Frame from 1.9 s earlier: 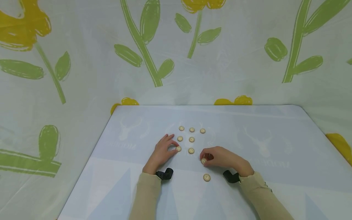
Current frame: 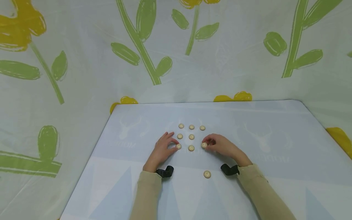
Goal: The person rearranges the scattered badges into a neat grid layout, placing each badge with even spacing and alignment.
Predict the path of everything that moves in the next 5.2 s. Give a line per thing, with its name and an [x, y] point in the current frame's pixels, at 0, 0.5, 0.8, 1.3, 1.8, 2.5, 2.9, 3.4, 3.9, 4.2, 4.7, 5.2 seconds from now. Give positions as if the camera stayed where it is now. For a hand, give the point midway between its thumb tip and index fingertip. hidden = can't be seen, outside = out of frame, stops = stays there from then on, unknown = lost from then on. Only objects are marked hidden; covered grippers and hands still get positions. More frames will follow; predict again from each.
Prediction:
round cream badge: [204, 145] [203, 141] [202, 139] stops
right hand: [204, 146] [202, 142] [201, 141] [201, 139] [201, 139] [202, 139] [202, 139] [202, 139] [202, 139] [202, 139] [203, 137] [206, 136]

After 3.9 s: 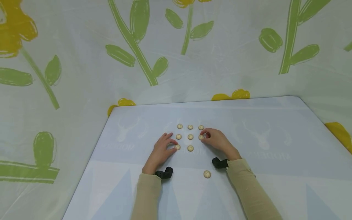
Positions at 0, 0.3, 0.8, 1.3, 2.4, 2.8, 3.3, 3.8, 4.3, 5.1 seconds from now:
round cream badge: [207, 174] [207, 174] [207, 174] [207, 174] [207, 174] [207, 174] [205, 173] [204, 172] [202, 166] [203, 160]
right hand: [200, 138] [200, 138] [201, 137] [204, 135] [205, 161] [206, 172] [205, 174] [204, 174] [201, 169] [201, 163]

